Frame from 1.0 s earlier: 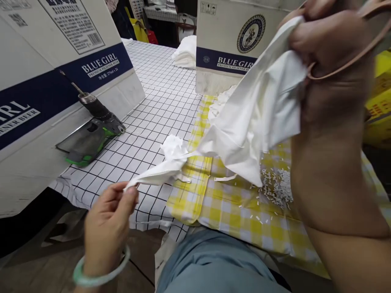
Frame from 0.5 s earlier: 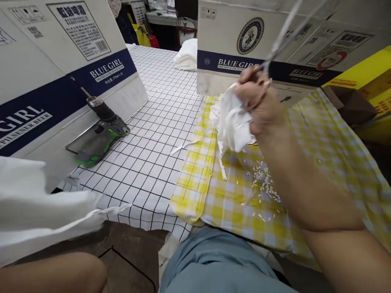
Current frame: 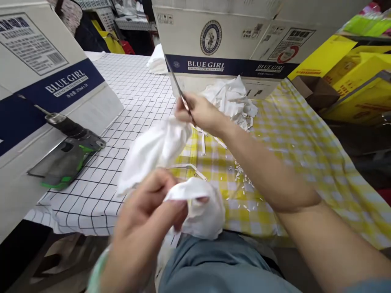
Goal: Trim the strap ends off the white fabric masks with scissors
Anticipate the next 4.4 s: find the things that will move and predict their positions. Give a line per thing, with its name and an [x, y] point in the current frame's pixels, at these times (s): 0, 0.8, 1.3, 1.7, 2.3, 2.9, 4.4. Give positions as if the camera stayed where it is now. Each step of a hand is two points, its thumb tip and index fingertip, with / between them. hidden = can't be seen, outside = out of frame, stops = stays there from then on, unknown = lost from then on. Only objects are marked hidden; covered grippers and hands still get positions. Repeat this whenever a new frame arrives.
metal scissors: [181, 96] [213, 163] [225, 184] [226, 187] [227, 188] [237, 188] [237, 169]
white fabric mask: hidden [214, 207] [217, 203] [221, 200] [224, 200] [230, 200] [213, 189]
white fabric mask: [153, 152] [158, 173] stops
right hand: [173, 112]/[182, 108] [201, 177]/[204, 172] [213, 196]/[223, 186] [216, 201]/[232, 194] [217, 199]/[233, 194] [229, 193]/[247, 198] [222, 176]/[231, 171]

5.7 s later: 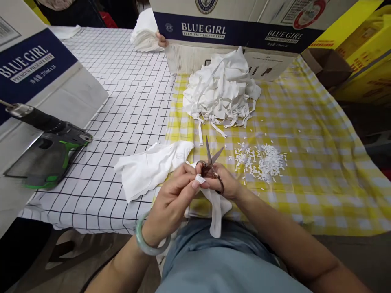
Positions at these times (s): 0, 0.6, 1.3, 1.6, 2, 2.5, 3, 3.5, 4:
metal scissors: [211, 164] [225, 180] [228, 183] [228, 182] [234, 183] [244, 188] [235, 155] [260, 56] [190, 142]
white fabric mask: [215, 199] [213, 208] [215, 208] [216, 208] [190, 183] [208, 202] [200, 161] [243, 98] [253, 110]
white fabric mask: [152, 167] [152, 167] [152, 167] [152, 167] [152, 167] [152, 167] [152, 167] [152, 167] [158, 161]
left hand: [200, 179]/[211, 188] [215, 171]/[221, 185] [218, 174]/[227, 183] [220, 174]/[227, 184] [227, 173]/[233, 182] [206, 166]/[208, 178] [217, 164]/[215, 146] [235, 110]/[236, 110] [140, 160]/[138, 157]
right hand: [196, 186]/[198, 178] [214, 194]/[232, 188] [218, 192]/[237, 193] [220, 191]/[238, 194] [226, 188]/[243, 196] [227, 202]/[228, 175] [207, 166]/[218, 160] [255, 55]/[268, 42] [191, 149]/[190, 141]

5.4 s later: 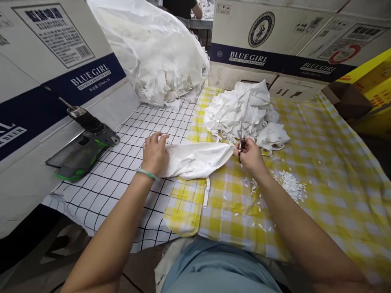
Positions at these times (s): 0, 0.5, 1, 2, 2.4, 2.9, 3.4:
metal scissors: [240, 145] [221, 191] [222, 232] [222, 184] [238, 199] [248, 210] [247, 211]
white fabric mask: [195, 160] [193, 161] [194, 163] [199, 175] [205, 176] [223, 177] [226, 177]
left hand: [170, 151]/[178, 156] [205, 192]/[207, 199] [211, 201]/[212, 193] [208, 201]/[214, 202] [215, 188]/[222, 196] [238, 198]/[245, 211] [240, 200]/[248, 209]
right hand: [231, 148]/[240, 145] [213, 195]/[217, 191] [217, 240]/[220, 233] [205, 194]/[214, 186] [220, 211]/[226, 199] [237, 222]/[256, 222] [237, 221]/[256, 223]

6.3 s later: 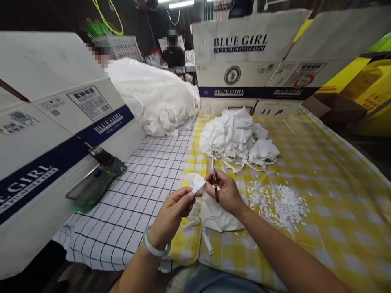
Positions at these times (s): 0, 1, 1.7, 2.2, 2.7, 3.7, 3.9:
metal scissors: [214, 177] [221, 209] [220, 212] [230, 208] [276, 195] [265, 219] [256, 216]
white fabric mask: [214, 208] [214, 204] [210, 196] [213, 203] [194, 210] [194, 212] [196, 208]
left hand: [195, 192]/[200, 195] [209, 204]/[214, 216] [213, 211]/[219, 222] [212, 207]/[216, 218] [170, 200]/[168, 193] [175, 197]/[173, 186] [178, 191]/[176, 184]
right hand: [205, 185]/[207, 182] [208, 225]/[222, 218] [213, 235]/[231, 225] [220, 217]/[238, 221] [274, 206]/[283, 206] [271, 229]/[268, 225] [250, 223]/[248, 214]

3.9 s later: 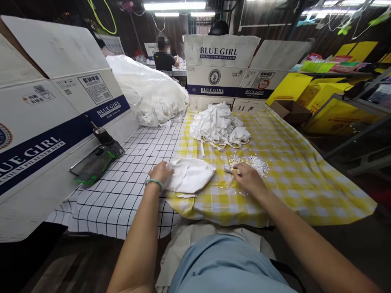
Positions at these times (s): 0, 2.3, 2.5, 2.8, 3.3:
metal scissors: [233, 172] hidden [251, 132] [251, 132] hidden
pile of white masks: [215, 125] [254, 115] [252, 119] [253, 123] [256, 110]
left hand: [175, 160]/[172, 157] [256, 95]/[254, 97] [240, 112]/[234, 111] [224, 130]/[219, 125] [245, 111]/[242, 104]
right hand: [229, 174]/[228, 170] [263, 101]/[265, 102] unknown

